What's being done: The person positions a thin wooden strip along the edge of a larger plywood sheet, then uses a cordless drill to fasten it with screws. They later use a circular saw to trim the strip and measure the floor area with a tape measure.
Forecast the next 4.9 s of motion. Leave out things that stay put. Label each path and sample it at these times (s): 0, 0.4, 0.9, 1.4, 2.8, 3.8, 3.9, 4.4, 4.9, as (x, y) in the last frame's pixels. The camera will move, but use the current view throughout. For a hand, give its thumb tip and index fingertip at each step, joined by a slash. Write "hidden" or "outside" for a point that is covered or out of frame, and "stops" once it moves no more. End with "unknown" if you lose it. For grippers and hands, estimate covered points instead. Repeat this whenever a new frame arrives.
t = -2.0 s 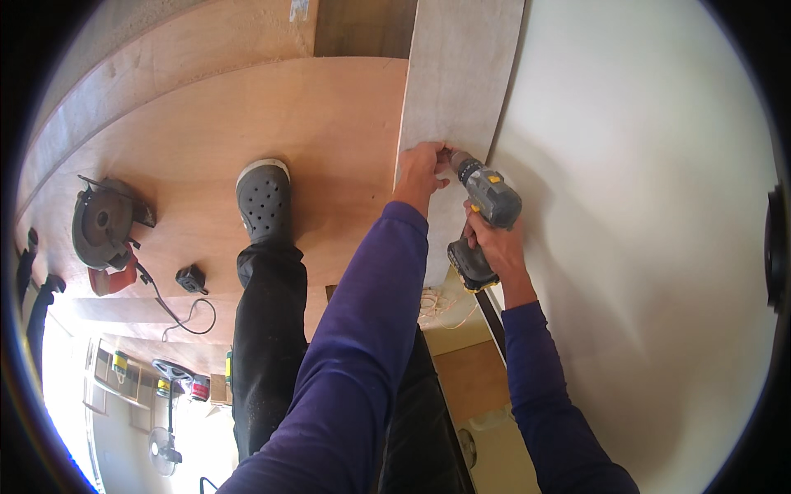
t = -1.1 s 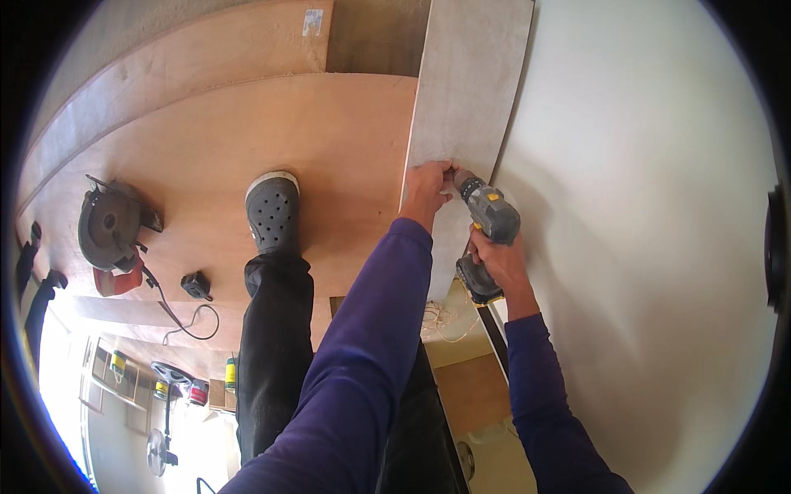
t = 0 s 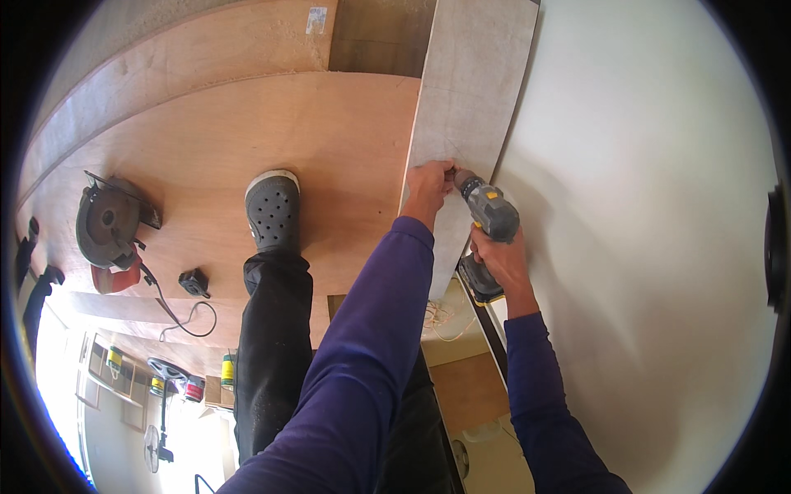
grey and yellow cordless drill: (491, 211) (490, 208) (489, 204) (488, 201) (480, 353) (443, 417) (435, 421) (404, 432) (401, 440)
left hand: (450, 160)/(454, 165) (441, 167)/(447, 177) (444, 190)/(433, 196) (445, 192)/(437, 202) (393, 256)/(389, 253) (478, 455)/(477, 441) (496, 460)/(495, 444) (546, 434)/(545, 427) (521, 379)/(515, 373)
right hand: (473, 231)/(474, 231) (473, 229)/(474, 228) (476, 226)/(481, 226) (478, 223)/(485, 222) (459, 361)/(460, 366) (435, 420)/(427, 420) (429, 424)/(421, 424) (400, 433)/(393, 435) (403, 443)/(394, 445)

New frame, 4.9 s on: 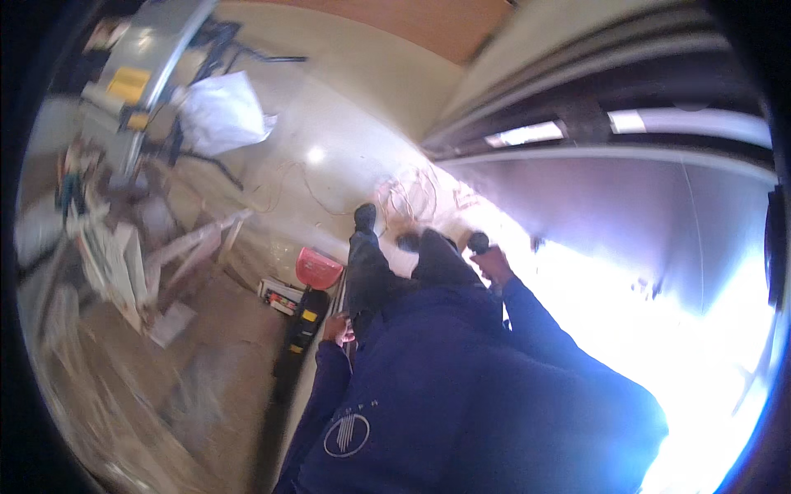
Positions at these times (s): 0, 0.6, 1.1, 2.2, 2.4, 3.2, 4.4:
grey and yellow cordless drill: (478, 245) (469, 312) (456, 352) (435, 351) (430, 358) (423, 366) (466, 360)
left hand: (344, 309)/(349, 312) (368, 164)/(363, 161) (503, 225)/(492, 214) (533, 381)/(533, 373) (504, 396)/(504, 388) (368, 417)/(370, 415) (394, 409)/(391, 407)
right hand: (473, 260)/(480, 263) (456, 318)/(453, 319) (453, 345)/(447, 343) (452, 349)/(447, 339) (446, 357)/(442, 349) (432, 371)/(430, 367) (470, 369)/(470, 363)

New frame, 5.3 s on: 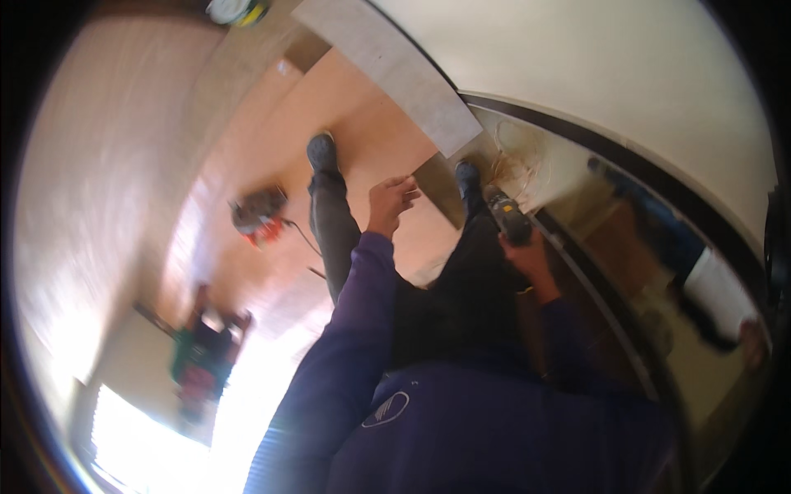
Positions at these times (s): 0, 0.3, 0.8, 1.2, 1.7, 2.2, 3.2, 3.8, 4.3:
grey and yellow cordless drill: (509, 219) (522, 204) (507, 189) (497, 168) (490, 157) (491, 157) (472, 121) stops
small dark screw: hidden hidden (477, 175) (467, 154) (459, 145) (462, 146) (453, 120) stops
left hand: (409, 179)/(410, 179) (475, 178)/(481, 175) (467, 171)/(470, 168) (458, 154)/(461, 150) (452, 145)/(456, 142) (454, 143)/(457, 142) (447, 118)/(451, 115) stops
right hand: (497, 235)/(506, 222) (515, 222)/(517, 210) (506, 204)/(505, 193) (495, 184)/(494, 174) (487, 173)/(488, 166) (490, 172)/(488, 161) (472, 135)/(472, 132) stops

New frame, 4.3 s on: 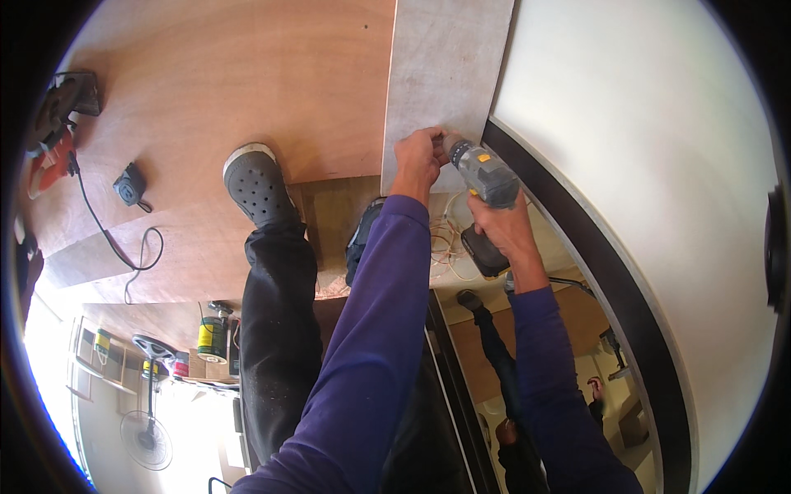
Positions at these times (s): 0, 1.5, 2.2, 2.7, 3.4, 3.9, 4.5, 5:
grey and yellow cordless drill: (488, 174) (484, 176) (481, 174) (477, 170) (468, 167) (460, 173) (260, 188) (69, 265)
left hand: (437, 129)/(441, 132) (438, 130)/(443, 132) (431, 128)/(440, 131) (412, 147)/(427, 161) (416, 154)/(431, 159) (415, 213)/(409, 211) (96, 313)/(114, 267) (106, 303)/(132, 271)
right hand: (470, 200)/(474, 203) (470, 200)/(473, 202) (468, 199)/(473, 194) (468, 194)/(471, 176) (468, 188)/(476, 164) (453, 197)/(469, 183) (281, 207)/(290, 188) (114, 277)/(101, 232)

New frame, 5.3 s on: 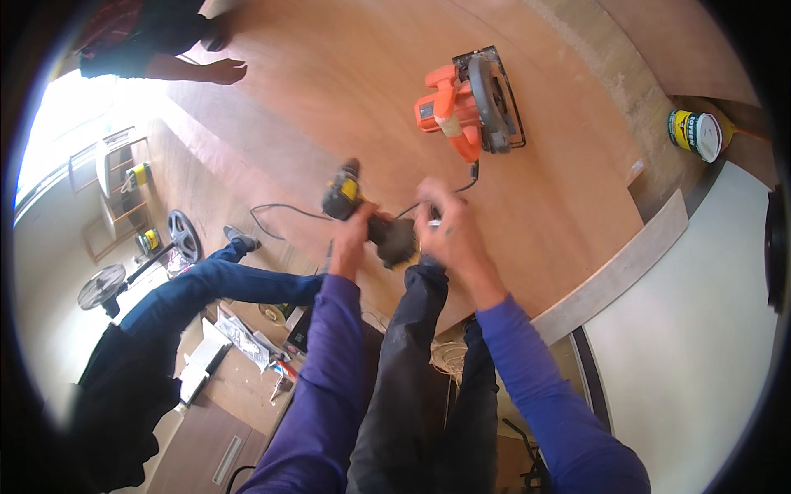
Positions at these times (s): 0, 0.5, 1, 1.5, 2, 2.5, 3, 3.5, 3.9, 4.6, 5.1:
grey and yellow cordless drill: (347, 198) (359, 124) (369, 137) stops
orange circular saw: (470, 105) (467, 103) (536, 220) (533, 375) (529, 381) (529, 363) (519, 348) (515, 343) (507, 339) (514, 339) (522, 334)
left hand: (377, 206)/(377, 205) (352, 146)/(335, 131) (314, 307)/(309, 288) (312, 396)/(311, 386) (461, 401)/(462, 377) (532, 370)/(549, 347) (505, 368)/(538, 346) (499, 359)/(533, 354) (524, 350)/(535, 326) (528, 342)/(537, 320) (535, 340)/(545, 317)
right hand: (425, 216)/(435, 183) (434, 124)/(449, 110) (515, 227)/(529, 214) (528, 375)/(532, 373) (519, 384)/(521, 381) (500, 358)/(513, 354) (496, 349)/(508, 343) (493, 344)/(499, 333) (479, 332)/(489, 329) (486, 339)/(498, 339) (495, 333)/(505, 333)

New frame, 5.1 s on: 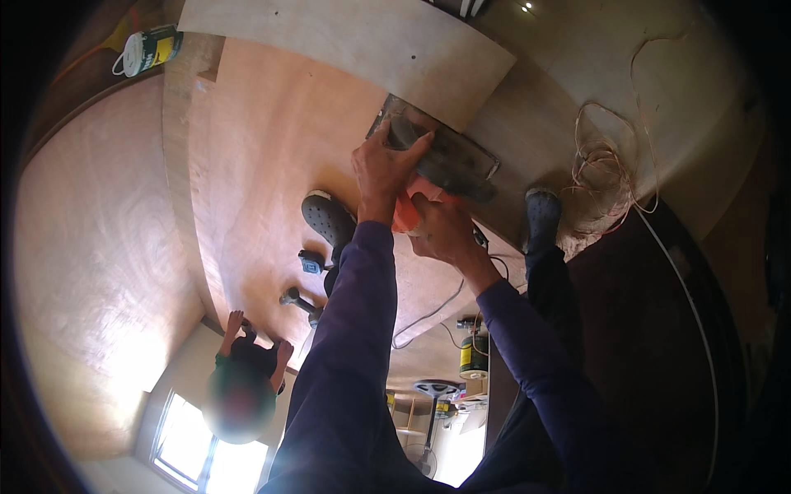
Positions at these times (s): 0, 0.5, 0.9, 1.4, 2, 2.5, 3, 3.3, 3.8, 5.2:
orange circular saw: (426, 167) (429, 167) (422, 166) (330, 130) (282, 99) (234, 76) (96, 120) (94, 140) (374, 194) (248, 220)
left hand: (430, 139)/(390, 125) (447, 158)/(395, 129) (441, 145)/(384, 120) (345, 89)/(316, 90) (304, 156)/(278, 126) (256, 122)/(237, 101) (123, 118)/(106, 115) (236, 293)/(223, 270) (499, 479)/(505, 476) (357, 391)/(359, 384)
right hand: (413, 230)/(416, 209) (415, 239)/(416, 210) (406, 219)/(407, 200) (340, 177)/(336, 156) (273, 140)/(269, 125) (227, 107)/(224, 92) (78, 134)/(84, 124) (92, 154)/(95, 128) (363, 201)/(371, 171) (258, 248)/(252, 237)

